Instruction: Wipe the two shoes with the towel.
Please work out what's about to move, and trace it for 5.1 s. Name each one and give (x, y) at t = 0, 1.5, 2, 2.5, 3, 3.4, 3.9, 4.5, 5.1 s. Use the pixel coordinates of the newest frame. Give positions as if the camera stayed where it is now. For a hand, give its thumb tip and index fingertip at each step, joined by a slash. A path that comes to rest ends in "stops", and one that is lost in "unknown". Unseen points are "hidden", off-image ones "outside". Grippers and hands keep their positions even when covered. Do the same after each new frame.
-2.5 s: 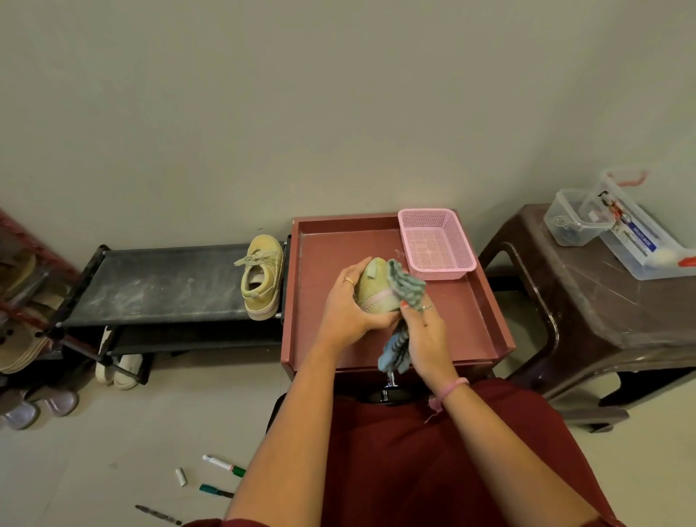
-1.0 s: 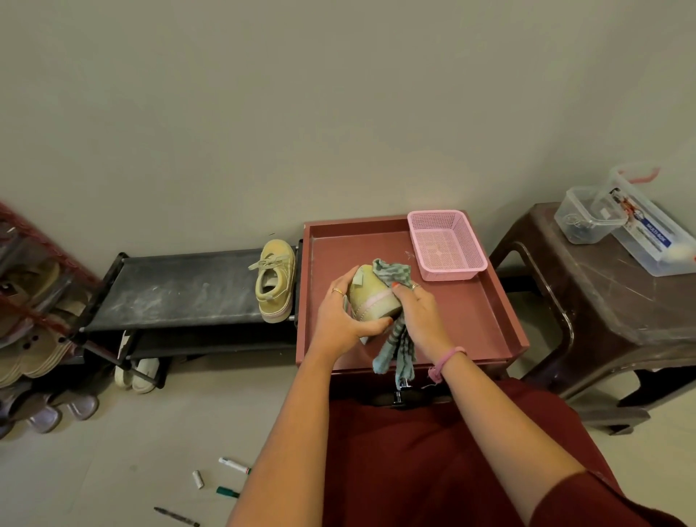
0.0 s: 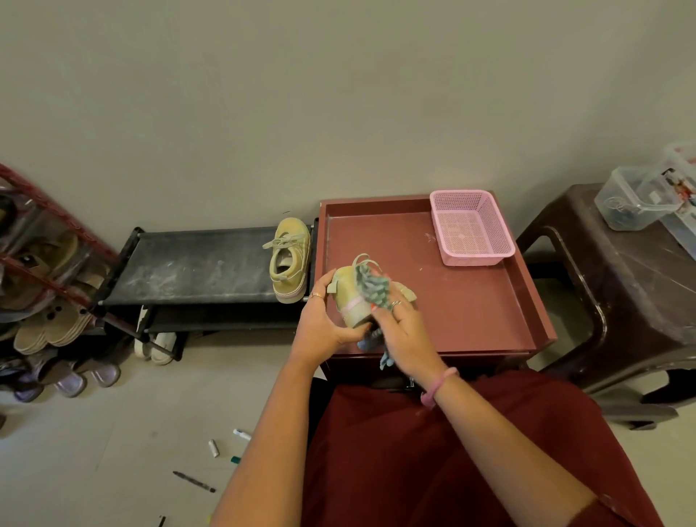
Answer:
yellow lace-up sneaker: (364, 293) (380, 294) (378, 295) (377, 296) (380, 300) (384, 298) (375, 293) stops
green checked towel: (375, 299) (362, 302) (364, 303) (364, 294) (376, 301) (372, 306) (366, 305) (392, 293) (367, 319)
left hand: (372, 333)/(342, 274) (380, 345)/(351, 298) (380, 352)/(350, 302) (380, 350)/(347, 302) (383, 351)/(353, 305) (383, 349)/(353, 305) (379, 338)/(347, 300) (380, 340)/(349, 303) (384, 341)/(341, 300)
right hand: (370, 312)/(360, 293) (362, 314)/(357, 290) (363, 314)/(359, 292) (360, 302)/(359, 296) (369, 289)/(376, 282) (371, 314)/(372, 291) (361, 314)/(358, 291) (389, 280)/(387, 289) (373, 331)/(362, 300)

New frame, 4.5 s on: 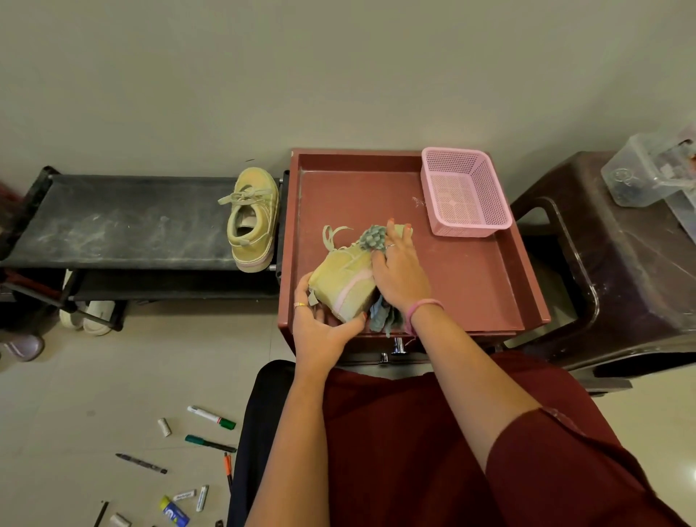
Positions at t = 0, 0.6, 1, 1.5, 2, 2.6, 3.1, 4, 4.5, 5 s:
yellow lace-up sneaker: (358, 269) (362, 267) (374, 264) (381, 267) (382, 268) (370, 272) (364, 270) (364, 267) (366, 269) (373, 272)
green checked towel: (378, 266) (351, 298) (367, 293) (376, 271) (356, 293) (391, 272) (392, 282) (383, 280) (417, 261) (411, 249)
left hand: (364, 322)/(328, 277) (369, 325)/(317, 272) (378, 323)/(333, 271) (368, 332)/(342, 274) (365, 328)/(341, 275) (356, 333)/(333, 273) (353, 331)/(327, 271) (352, 329)/(327, 269) (353, 331)/(331, 269) (355, 332)/(341, 273)
right hand: (376, 250)/(372, 261) (358, 313)/(345, 276) (382, 300)/(371, 280) (387, 276)/(378, 258) (373, 293)/(354, 270) (407, 269)/(396, 247) (408, 285)/(402, 252) (391, 303)/(387, 265) (426, 246)/(419, 220) (419, 247)/(410, 224)

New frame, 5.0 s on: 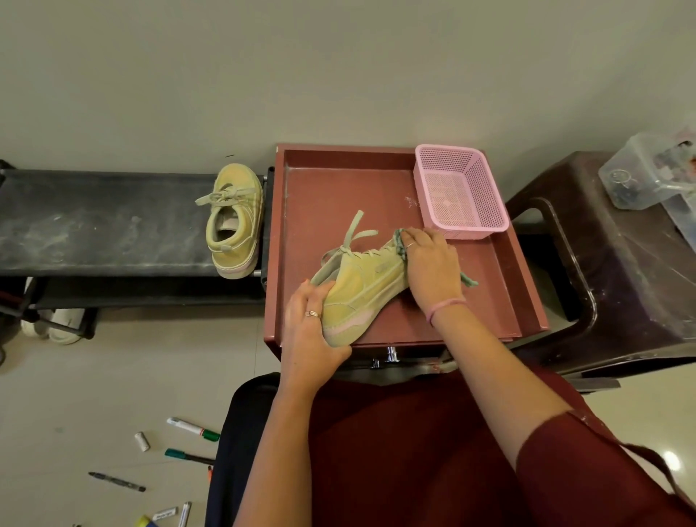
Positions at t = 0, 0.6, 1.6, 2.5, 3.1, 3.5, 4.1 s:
green checked towel: (407, 254) (401, 286) (406, 293) (380, 313) (385, 300) (354, 317) (421, 288)
right hand: (415, 253)/(405, 227) (421, 289)/(410, 245) (422, 294)/(409, 244) (401, 313)/(385, 279) (396, 310)/(389, 269) (369, 328)/(352, 300) (443, 268)/(441, 243)

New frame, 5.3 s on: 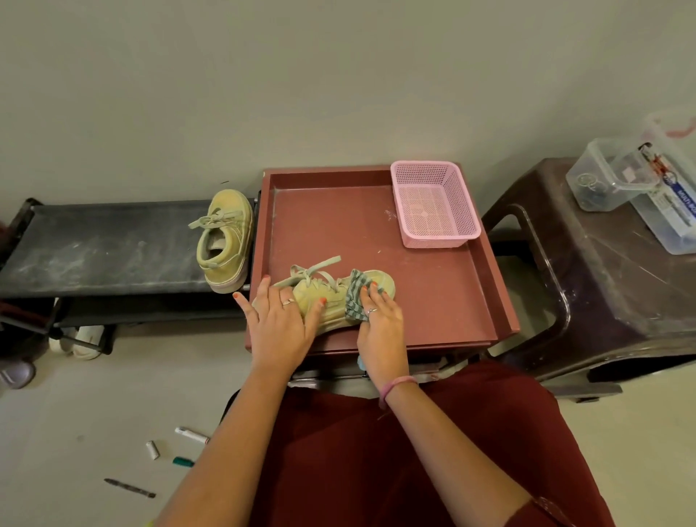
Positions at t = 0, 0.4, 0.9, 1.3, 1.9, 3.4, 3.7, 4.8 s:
yellow lace-up sneaker: (326, 300) (325, 296) (323, 294) (322, 292) (325, 299) (335, 313) stops
green checked towel: (359, 299) (373, 308) (355, 291) (369, 273) (372, 282) (366, 304) (371, 306) (372, 314)
left hand: (316, 302)/(287, 301) (295, 276)/(286, 295) (295, 274)/(286, 291) (295, 273)/(289, 293) (300, 276)/(293, 296) (321, 308)/(322, 327) stops
right hand: (372, 315)/(363, 284) (390, 310)/(379, 280) (371, 322)/(360, 282) (384, 299)/(382, 255) (376, 304)/(373, 256) (375, 322)/(356, 296) (372, 323)/(360, 291) (396, 319)/(362, 297)

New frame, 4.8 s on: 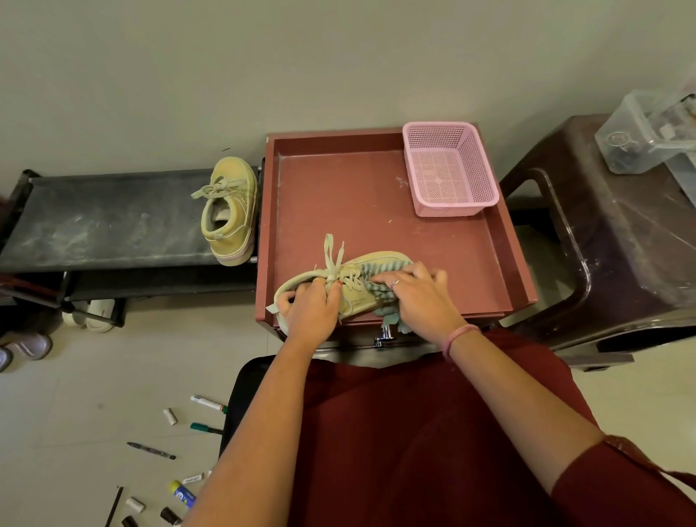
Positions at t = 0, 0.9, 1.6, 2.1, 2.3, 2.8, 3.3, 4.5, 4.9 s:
yellow lace-up sneaker: (345, 286) (345, 286) (352, 283) (336, 286) (332, 283) (352, 292) (334, 289) (344, 291) (332, 293)
green checked towel: (384, 286) (391, 273) (426, 311) (404, 333) (403, 328) (441, 294) (352, 321) (341, 344) (333, 283)
left hand: (329, 278)/(333, 300) (328, 277)/(332, 298) (325, 271)/(322, 293) (374, 296)/(323, 312) (375, 286)/(323, 296) (349, 312)/(355, 302) (317, 314)/(341, 301) (324, 334)/(339, 319) (313, 328)/(332, 320)
right hand: (409, 291)/(374, 268) (391, 299)/(390, 253) (415, 280)/(420, 272) (385, 293)/(402, 287) (393, 306)/(395, 289) (428, 274)/(421, 262) (344, 357)/(323, 311) (340, 372)/(316, 328) (335, 293)/(323, 287)

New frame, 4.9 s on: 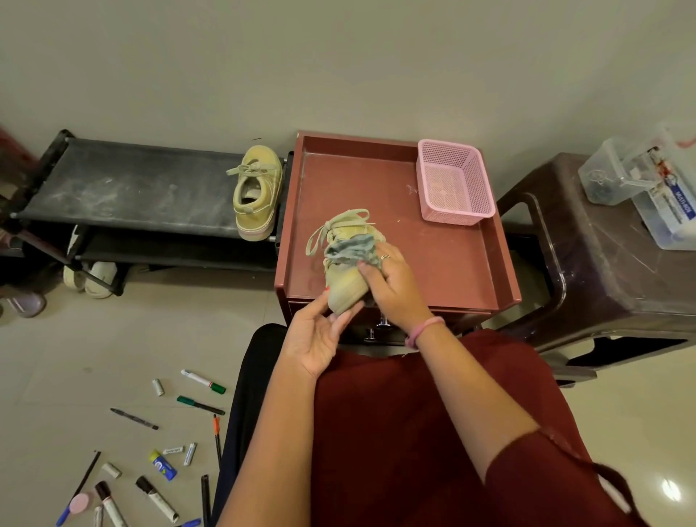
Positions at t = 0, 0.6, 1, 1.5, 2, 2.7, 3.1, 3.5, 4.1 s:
yellow lace-up sneaker: (351, 264) (341, 252) (336, 251) (346, 254) stops
green checked towel: (357, 253) (345, 265) (339, 258) (360, 268) (355, 271) (365, 240) (367, 258) (349, 271) (338, 270)
left hand: (333, 292)/(348, 289) (321, 269)/(320, 274) (308, 268)/(286, 271) (323, 272)/(313, 271) (335, 274)/(300, 268) (337, 276)/(306, 271) (335, 275)/(306, 272) (319, 274)/(299, 276) (308, 274)/(304, 281)
right hand: (358, 260)/(346, 256) (335, 276)/(328, 256) (331, 269)/(322, 248) (354, 274)/(350, 253) (343, 281)/(337, 256) (374, 252)/(371, 241) (386, 259)/(380, 254) (333, 285)/(334, 257) (325, 288)/(326, 257)

